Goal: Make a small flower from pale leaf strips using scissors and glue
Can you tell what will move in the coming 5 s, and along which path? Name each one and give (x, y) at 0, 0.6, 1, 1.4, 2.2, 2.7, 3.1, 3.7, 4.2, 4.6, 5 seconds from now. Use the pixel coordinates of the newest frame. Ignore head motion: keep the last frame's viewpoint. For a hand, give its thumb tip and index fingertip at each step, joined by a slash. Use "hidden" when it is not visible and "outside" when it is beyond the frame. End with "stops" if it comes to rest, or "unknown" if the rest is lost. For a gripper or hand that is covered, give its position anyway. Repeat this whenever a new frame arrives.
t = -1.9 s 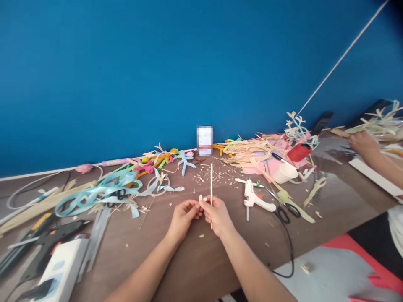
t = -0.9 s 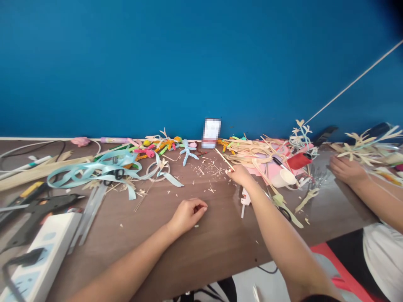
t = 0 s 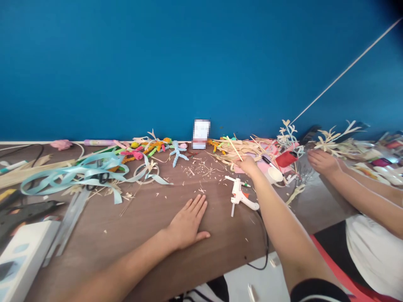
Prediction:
thin wooden stick: (239, 156) (275, 199) (273, 185) (254, 171) (237, 206) (235, 206) (222, 203) (208, 204) (211, 203) (214, 201) (215, 209)
wide pale corn husk: (254, 175) (254, 175) (254, 175) (254, 171) (219, 218) (211, 208) (191, 216) (205, 194) (207, 188) (203, 186) (203, 189)
left hand: (210, 235)/(208, 204) (245, 291)/(249, 245) (235, 240)/(252, 227) (217, 226)/(226, 219) (205, 207)/(205, 200) (193, 191)/(198, 193) (161, 193)/(163, 198) (188, 210)/(183, 210) (203, 204)/(200, 208) (195, 194)/(194, 200) (191, 191)/(188, 195)
right hand: (235, 162)/(234, 163) (262, 196)/(258, 197) (268, 188)/(266, 187) (255, 176)/(257, 173) (229, 222)/(232, 226) (225, 214)/(228, 220) (216, 215)/(214, 215) (198, 221)/(199, 209) (203, 210)/(208, 221) (207, 201)/(210, 214) (211, 197)/(216, 212)

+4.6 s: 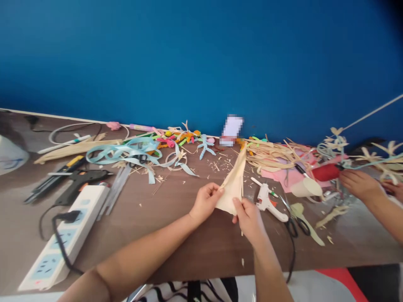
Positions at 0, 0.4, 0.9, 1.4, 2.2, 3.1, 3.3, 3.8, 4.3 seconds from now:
wide pale corn husk: (233, 184) (232, 186) (227, 191) (228, 200) (231, 202) (225, 214) (226, 215) (225, 224) (221, 230)
left hand: (223, 189)/(220, 195) (219, 186)/(214, 189) (230, 197)/(228, 191) (225, 192)/(219, 201) (225, 191)/(223, 196) (227, 189)/(221, 197) (226, 189)/(223, 196) (230, 195)/(228, 196) (228, 195)/(226, 201)
right hand: (234, 199)/(235, 213) (238, 196)/(242, 212) (231, 204)/(234, 217) (233, 197)/(235, 203) (241, 193)/(238, 190) (238, 193)/(236, 201) (240, 194)/(236, 199) (233, 199)/(232, 203) (232, 198)/(231, 200)

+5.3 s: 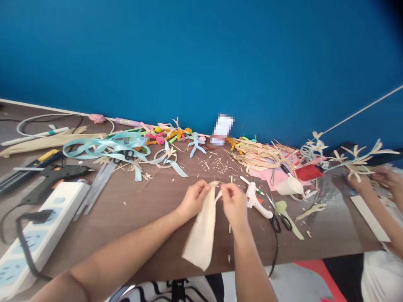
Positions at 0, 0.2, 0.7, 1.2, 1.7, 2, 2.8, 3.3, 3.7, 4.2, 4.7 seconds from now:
thin wooden stick: (230, 204) (230, 204) (230, 204) (230, 204) (230, 204) (230, 204) (230, 204) (230, 204) (232, 201) (212, 185) (212, 194)
wide pale corn husk: (203, 226) (205, 213) (202, 204) (214, 182) (223, 189) (254, 188) (286, 164) stops
narrow pale husk strip: (218, 196) (236, 209) (220, 201) (223, 183) (208, 187) (203, 178) (220, 177) (228, 175) (220, 167) (232, 182) (220, 181)
left hand: (206, 183)/(203, 191) (205, 179)/(202, 186) (203, 178)/(202, 180) (221, 210)/(217, 192) (218, 196)/(217, 189) (214, 188)/(213, 192) (216, 194)/(215, 197) (216, 195)/(215, 198) (214, 189)/(212, 191) (216, 197)/(214, 198) (216, 202)/(215, 204)
right hand: (229, 186)/(226, 189) (252, 180)/(251, 181) (226, 183)/(225, 178) (219, 205)/(219, 188) (223, 195)/(223, 193) (247, 189)/(250, 183) (217, 182)/(217, 188) (219, 189)/(217, 194) (230, 208)/(232, 200) (221, 196)/(217, 198) (216, 195)/(216, 208)

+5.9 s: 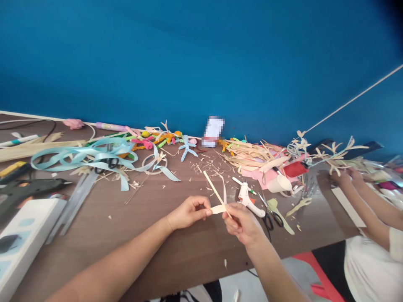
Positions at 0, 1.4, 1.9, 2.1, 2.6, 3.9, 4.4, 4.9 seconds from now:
thin wooden stick: (220, 200) (292, 186) (203, 197) (204, 199) (215, 198) (228, 202) (228, 198) (228, 198)
narrow pale husk strip: (224, 199) (223, 182) (227, 188) (220, 187) (230, 197) (209, 180) (213, 179) (198, 178)
left hand: (213, 212)/(209, 216) (207, 201)/(204, 205) (210, 207)/(208, 208) (210, 210)/(208, 212) (213, 214)/(209, 218) (205, 197)/(207, 198) (208, 199)/(209, 196) (206, 197)/(202, 197)
right hand: (226, 204)/(225, 217) (291, 187)/(283, 194) (210, 203)/(207, 211) (209, 205)/(211, 217) (221, 206)/(223, 217) (226, 215)/(228, 202) (208, 203)/(207, 207) (208, 202)/(206, 202)

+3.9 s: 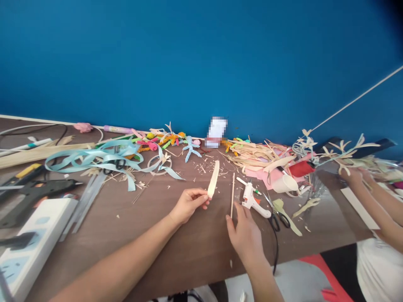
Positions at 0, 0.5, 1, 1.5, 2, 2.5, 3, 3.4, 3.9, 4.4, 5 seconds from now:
narrow pale husk strip: (213, 180) (218, 179) (202, 178) (201, 179) (200, 177) (199, 180) (200, 181) (200, 181) (194, 176) (189, 173) (189, 172)
black-handled scissors: (275, 212) (275, 212) (275, 212) (275, 212) (275, 212) (275, 212) (275, 212) (275, 212) (275, 212) (275, 215) (246, 221)
left hand: (210, 196)/(211, 197) (213, 199)/(214, 196) (211, 196)/(207, 196) (208, 192)/(206, 195) (206, 188)/(208, 195) (209, 191)/(207, 196) (209, 191)/(207, 196) (207, 190)/(206, 195) (209, 194)/(206, 196) (205, 187)/(202, 188) (204, 186)/(202, 186)
right hand: (231, 214)/(233, 202) (212, 203)/(212, 206) (212, 201)/(211, 201) (213, 205)/(206, 200) (213, 206)/(206, 200) (220, 208)/(217, 208) (210, 205)/(209, 208) (208, 208)/(209, 212) (240, 213)/(236, 216) (276, 223)/(279, 221) (258, 226)/(245, 227)

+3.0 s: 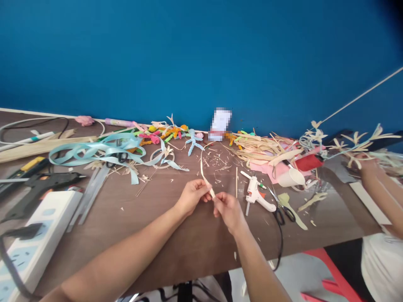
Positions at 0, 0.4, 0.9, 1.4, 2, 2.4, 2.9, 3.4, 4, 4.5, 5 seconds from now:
narrow pale husk strip: (203, 174) (203, 175) (197, 170) (192, 166) (192, 166) (193, 167) (198, 172) (200, 178) (202, 179) (203, 181) (206, 182)
black-handled scissors: (280, 206) (280, 206) (280, 206) (279, 209) (251, 215) (232, 219) (231, 216) (231, 220) (231, 221) (227, 221) (226, 220)
left hand: (212, 185)/(211, 189) (210, 184)/(209, 189) (212, 188)/(209, 190) (209, 181)/(205, 182) (207, 180)/(205, 180) (207, 180)/(208, 184) (211, 185)/(211, 190) (212, 191)/(213, 197) (213, 194)/(214, 201) (214, 197)/(214, 202) (215, 201)/(215, 206)
right hand: (213, 198)/(213, 202) (212, 202)/(212, 206) (244, 207)/(240, 210) (281, 217)/(283, 215) (264, 220)/(250, 221) (241, 225)/(232, 231) (240, 222)/(231, 228) (240, 224)/(233, 233) (240, 228)/(235, 234) (235, 225)/(229, 232) (233, 223)/(229, 229)

